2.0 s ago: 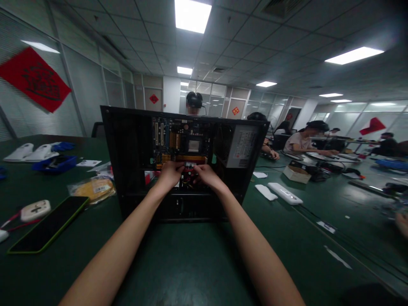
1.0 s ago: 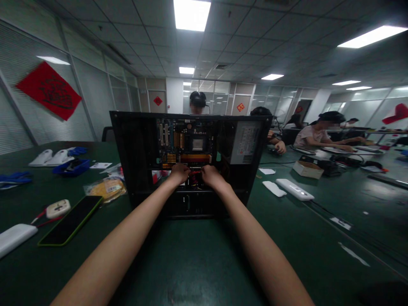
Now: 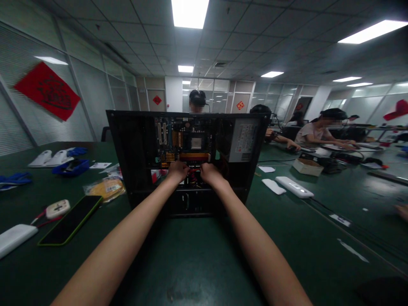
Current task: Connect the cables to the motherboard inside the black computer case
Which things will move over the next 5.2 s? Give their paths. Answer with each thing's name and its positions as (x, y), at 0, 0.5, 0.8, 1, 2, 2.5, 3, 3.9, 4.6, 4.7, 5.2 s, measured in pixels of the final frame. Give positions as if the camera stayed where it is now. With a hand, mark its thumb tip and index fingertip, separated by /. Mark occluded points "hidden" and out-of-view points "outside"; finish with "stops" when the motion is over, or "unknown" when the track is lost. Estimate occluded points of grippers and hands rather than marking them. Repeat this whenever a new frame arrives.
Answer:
left hand: (189, 168)/(188, 170) (190, 164)/(193, 164) (196, 172)/(196, 170) (196, 171)/(195, 170) (195, 171)/(196, 169) (194, 176)/(195, 178) (195, 175)/(196, 178) (187, 164)/(192, 160) (188, 160)/(189, 162) (187, 158)/(188, 160) (187, 163)/(190, 162)

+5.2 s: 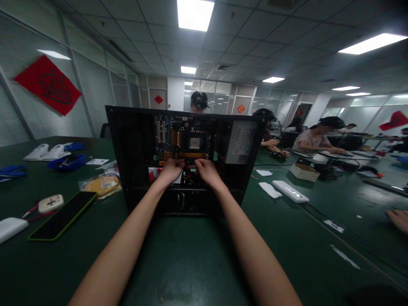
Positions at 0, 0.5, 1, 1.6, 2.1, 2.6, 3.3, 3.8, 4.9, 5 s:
left hand: (184, 163)/(188, 162) (183, 172)/(186, 173) (185, 175)/(188, 172) (185, 173)/(187, 172) (185, 172)/(186, 176) (186, 173)/(187, 175) (186, 172)/(187, 176) (185, 171)/(186, 174) (185, 169)/(186, 170) (184, 167)/(186, 168)
right hand: (195, 160)/(193, 168) (196, 173)/(192, 174) (197, 174)/(193, 176) (197, 174)/(193, 177) (198, 172)/(194, 176) (198, 172)/(195, 177) (197, 173)/(194, 176) (198, 171)/(195, 175) (199, 169)/(197, 170) (199, 167)/(197, 168)

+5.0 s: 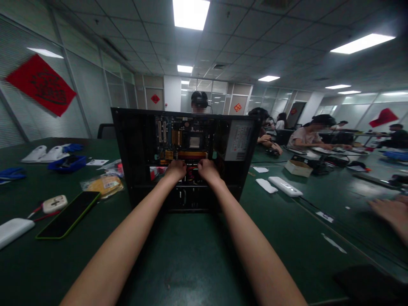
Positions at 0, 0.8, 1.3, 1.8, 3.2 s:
motherboard power cable bundle with connector: (192, 171) (196, 167) (193, 167) (194, 170) (190, 179)
left hand: (185, 166)/(187, 167) (192, 170)/(194, 169) (189, 166)/(193, 168) (190, 172)/(192, 169) (183, 166)/(183, 169)
right hand: (199, 165)/(197, 167) (196, 166)/(194, 166) (192, 169)/(191, 166) (193, 173)/(189, 166) (194, 185)/(199, 185)

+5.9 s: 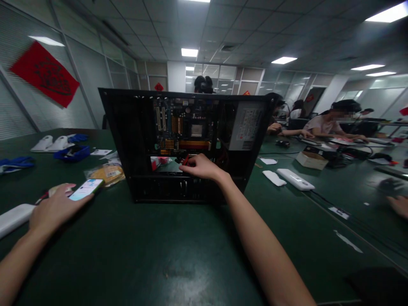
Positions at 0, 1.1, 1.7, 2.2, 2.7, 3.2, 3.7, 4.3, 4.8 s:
motherboard power cable bundle with connector: (187, 161) (184, 161) (184, 161) (188, 154) (194, 149) (189, 150) (192, 157) (191, 150) (193, 161)
right hand: (179, 167)/(190, 174) (179, 168)/(192, 175) (179, 168)/(191, 175) (182, 160)/(181, 162) (186, 153)/(188, 154) (192, 144)/(193, 152) (195, 147)/(192, 151) (195, 150)/(190, 143) (198, 157)/(196, 159)

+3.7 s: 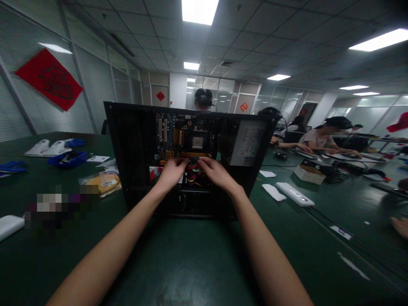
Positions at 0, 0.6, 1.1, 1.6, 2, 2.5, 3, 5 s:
left hand: (189, 158)/(192, 163) (187, 154)/(189, 154) (186, 167)/(189, 164) (186, 170)/(189, 170) (186, 171)/(188, 170) (187, 170)/(188, 170) (187, 169)/(188, 170) (193, 177)/(191, 174)
right hand: (197, 161)/(193, 164) (196, 163)/(191, 156) (199, 170)/(196, 172) (200, 172)/(199, 171) (200, 172)/(199, 170) (200, 171)/(199, 171) (202, 172)/(200, 171) (199, 172)/(199, 173)

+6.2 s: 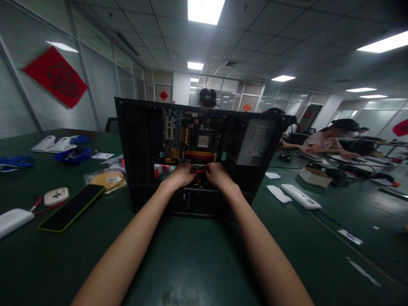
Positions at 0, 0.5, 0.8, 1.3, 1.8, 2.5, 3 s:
right hand: (207, 170)/(205, 171) (208, 170)/(206, 171) (208, 170)/(206, 171) (208, 170)/(206, 172) (207, 169)/(205, 171) (206, 168)/(207, 171) (202, 179)/(201, 181)

